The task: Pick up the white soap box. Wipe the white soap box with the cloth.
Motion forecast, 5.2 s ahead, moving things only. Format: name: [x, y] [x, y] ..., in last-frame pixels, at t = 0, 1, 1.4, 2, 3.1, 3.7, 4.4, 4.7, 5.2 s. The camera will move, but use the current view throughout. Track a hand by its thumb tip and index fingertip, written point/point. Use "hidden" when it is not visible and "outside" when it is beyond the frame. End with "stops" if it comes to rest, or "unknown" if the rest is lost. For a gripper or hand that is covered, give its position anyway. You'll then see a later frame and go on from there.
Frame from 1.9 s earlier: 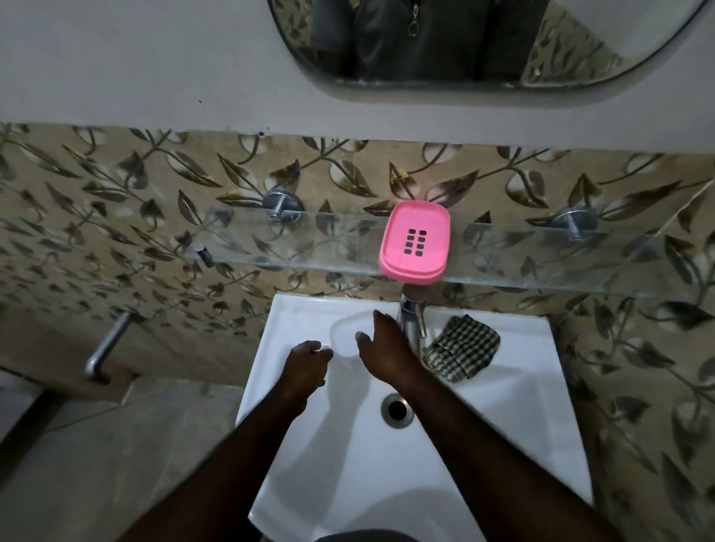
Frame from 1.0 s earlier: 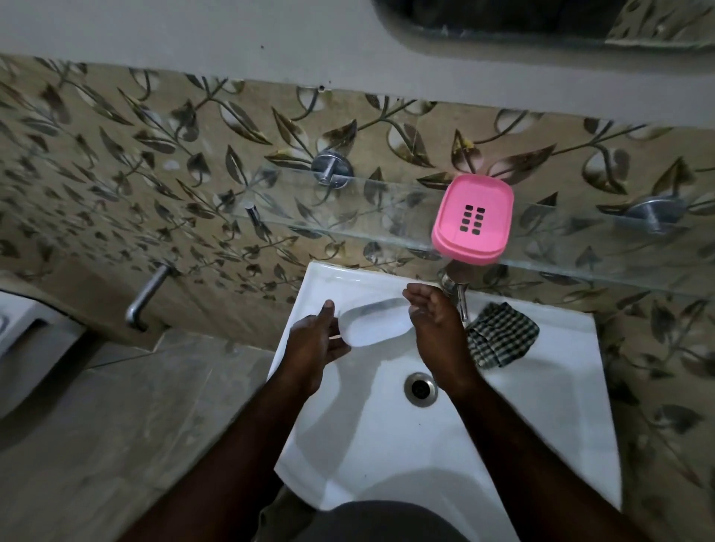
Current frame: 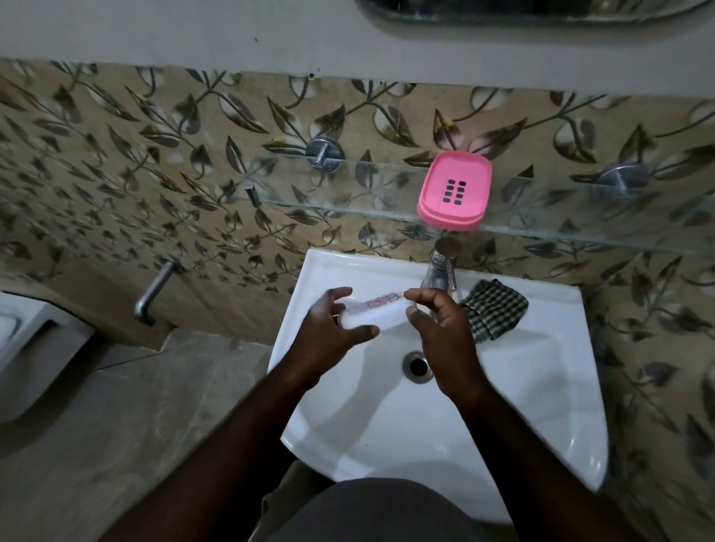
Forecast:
white soap box: [377, 311] [370, 320] [382, 299] [399, 296] [360, 297] [336, 258] [336, 261] [337, 278] [337, 276]
checkered cloth: [494, 310] [494, 310] [487, 312] [487, 338] [351, 375] [329, 300] [305, 330] [322, 316] [322, 313]
left hand: [379, 330]/[354, 289] [376, 320]/[351, 313] [406, 315]/[362, 276] [415, 325]/[368, 259] [358, 273]/[385, 272] [330, 250]/[365, 258] [320, 223]/[351, 241] [328, 238]/[356, 261] [325, 238]/[349, 256]
right hand: [411, 310]/[406, 294] [497, 306]/[511, 329] [481, 309]/[484, 314] [493, 341]/[486, 324] [354, 344]/[338, 347] [338, 266]/[321, 264] [314, 306]/[316, 314] [334, 336]/[326, 328] [331, 326]/[331, 325]

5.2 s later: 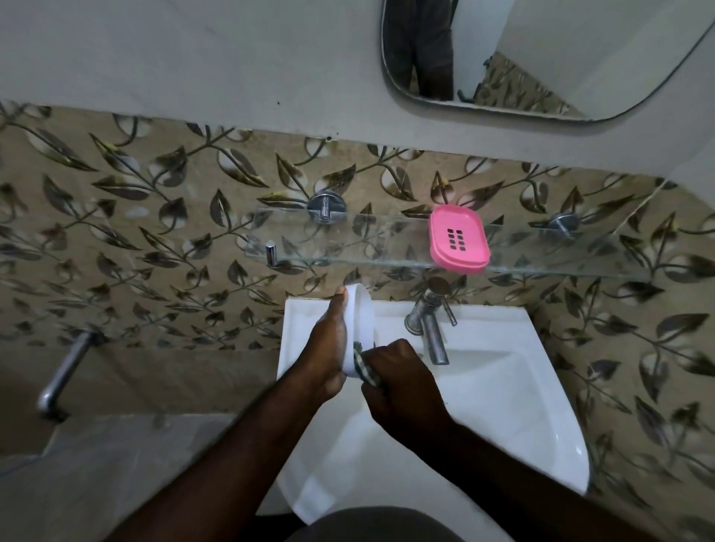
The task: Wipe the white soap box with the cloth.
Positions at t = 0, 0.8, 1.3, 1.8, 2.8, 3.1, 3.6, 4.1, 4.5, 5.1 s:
white soap box: [359, 326] [359, 321] [365, 324] [366, 307] [363, 314] [360, 312] [361, 308] [353, 316] [353, 331] [350, 319]
checkered cloth: [365, 368] [375, 374] [370, 355] [373, 352] [382, 354] [363, 366] [368, 363] [361, 364] [375, 364] [360, 364]
left hand: [345, 290]/[362, 305] [377, 313]/[369, 309] [358, 304]/[375, 304] [365, 293]/[379, 295] [352, 284]/[378, 301] [348, 284]/[377, 308] [344, 277]/[369, 294] [333, 285]/[356, 298] [360, 295]/[350, 308] [354, 304]/[371, 299]
right hand: [374, 380]/[370, 378] [365, 349]/[361, 348] [379, 359]/[363, 362] [374, 352]/[364, 349] [370, 358]/[375, 359] [359, 378]/[348, 360] [370, 374]/[354, 356] [370, 382]/[353, 366] [357, 353]/[364, 355] [359, 368]/[345, 359]

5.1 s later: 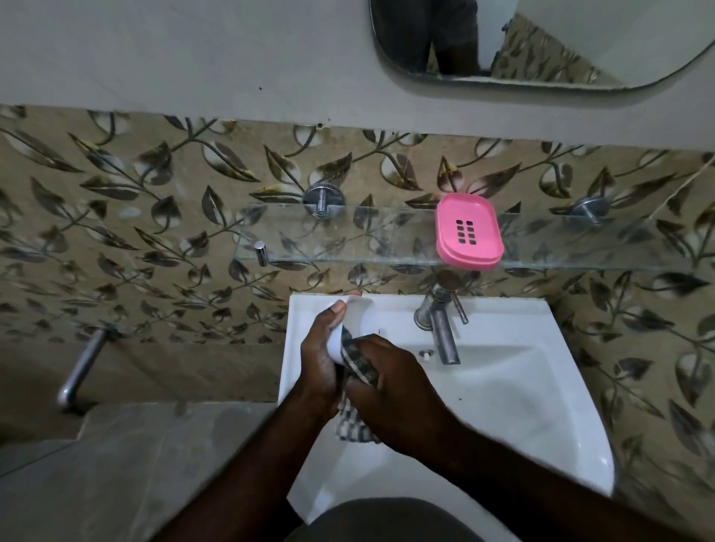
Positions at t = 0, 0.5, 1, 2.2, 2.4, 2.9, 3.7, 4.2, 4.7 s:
white soap box: [347, 324] [352, 327] [352, 343] [355, 319] [361, 327] [376, 307] [372, 311] [377, 324] [372, 296]
checkered cloth: [356, 374] [401, 335] [371, 337] [382, 322] [388, 357] [388, 357] [392, 321] [403, 374] [375, 353]
left hand: [351, 308]/[371, 301] [333, 294]/[366, 296] [360, 311]/[380, 304] [359, 295]/[380, 267] [367, 299]/[384, 273] [371, 288]/[399, 267] [380, 279]/[417, 277] [376, 300]/[400, 285] [370, 279]/[392, 261]
right hand: [355, 379]/[341, 368] [397, 330]/[395, 312] [384, 361]/[376, 338] [386, 334]/[373, 309] [383, 334]/[384, 339] [389, 360]/[367, 340] [387, 321]/[378, 297] [390, 340]/[402, 368] [378, 349]/[358, 333]

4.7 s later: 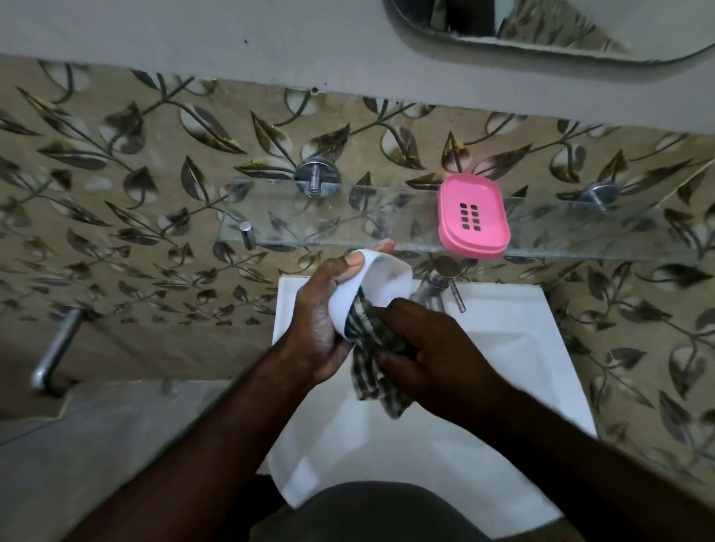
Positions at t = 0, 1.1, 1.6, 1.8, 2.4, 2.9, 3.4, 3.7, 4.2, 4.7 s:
white soap box: [370, 286] [354, 312] [362, 317] [375, 328] [396, 326] [415, 324] [408, 336] [398, 314] [397, 326] [398, 340]
checkered cloth: [372, 349] [377, 315] [389, 350] [391, 335] [454, 325] [468, 357] [465, 357] [460, 336] [424, 305] [411, 314]
left hand: [369, 269]/[391, 247] [354, 282]/[383, 274] [374, 281]/[414, 279] [380, 291]/[421, 301] [386, 283]/[411, 297] [372, 282]/[390, 280] [438, 361]/[396, 285] [428, 351]/[382, 284] [404, 368]/[386, 282] [413, 372]/[396, 313]
right hand: [376, 344]/[354, 326] [391, 323]/[385, 300] [379, 322]/[367, 307] [411, 362]/[387, 348] [458, 312]/[440, 295] [440, 333]/[429, 304] [443, 328]/[422, 307] [435, 317]/[430, 302] [443, 333]/[414, 277] [437, 341]/[401, 292]

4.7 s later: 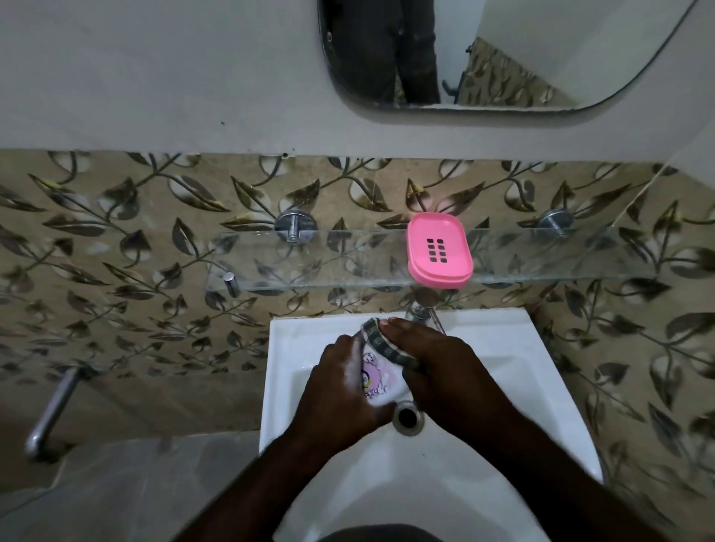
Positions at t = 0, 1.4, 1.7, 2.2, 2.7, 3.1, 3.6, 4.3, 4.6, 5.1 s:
white soap box: [380, 372] hidden hidden [363, 363] [350, 371] [364, 361] [360, 346] [369, 363] [365, 359] [357, 353]
checkered cloth: [387, 345] [351, 369] [346, 372] [372, 335] [346, 349] [383, 336] [393, 396] [410, 341] [344, 354] [385, 338]
left hand: [396, 402]/[377, 346] [374, 385]/[378, 359] [365, 380]/[373, 345] [379, 372]/[388, 340] [368, 368]/[380, 334] [373, 377]/[386, 338] [379, 371]/[366, 318] [375, 393]/[374, 384] [363, 368]/[374, 363] [368, 372]/[367, 374]
right hand: [413, 369]/[377, 325] [384, 380]/[350, 350] [377, 381]/[338, 349] [395, 368]/[361, 308] [385, 372]/[343, 325] [400, 365]/[374, 304] [379, 373]/[374, 321] [402, 364]/[380, 312] [379, 399]/[330, 349] [400, 359]/[372, 304]

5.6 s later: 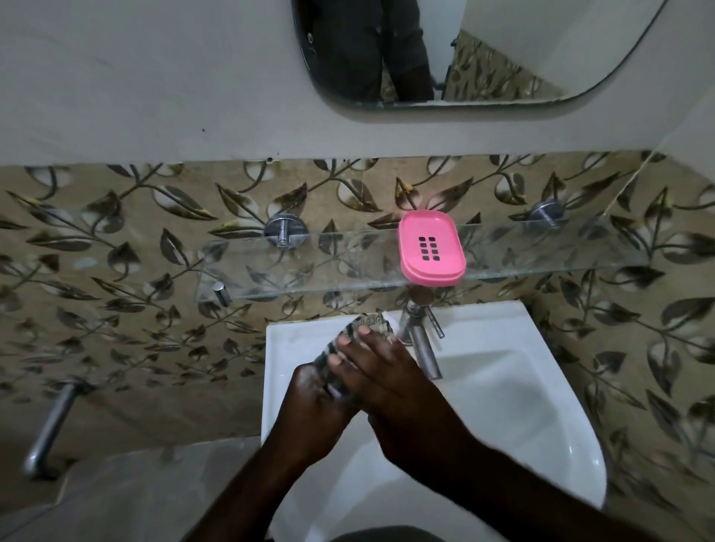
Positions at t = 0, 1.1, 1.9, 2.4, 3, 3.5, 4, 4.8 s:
white soap box: hidden [338, 361] [364, 377] [371, 394] [391, 394] [398, 366] [377, 376] [369, 377]
checkered cloth: [346, 353] [356, 336] [417, 393] [373, 363] [403, 375] [447, 403] [393, 364] [390, 364]
left hand: [365, 385]/[364, 389] [354, 381]/[352, 376] [379, 418]/[373, 376] [401, 398]/[406, 394] [422, 394]/[416, 397] [424, 377]/[403, 340] [412, 392]/[404, 377] [407, 389]/[394, 363]
right hand: [374, 392]/[332, 348] [387, 364]/[351, 312] [396, 370]/[394, 329] [409, 399]/[368, 353] [430, 404]/[398, 354] [421, 378]/[414, 339] [418, 381]/[378, 336] [413, 389]/[371, 335]

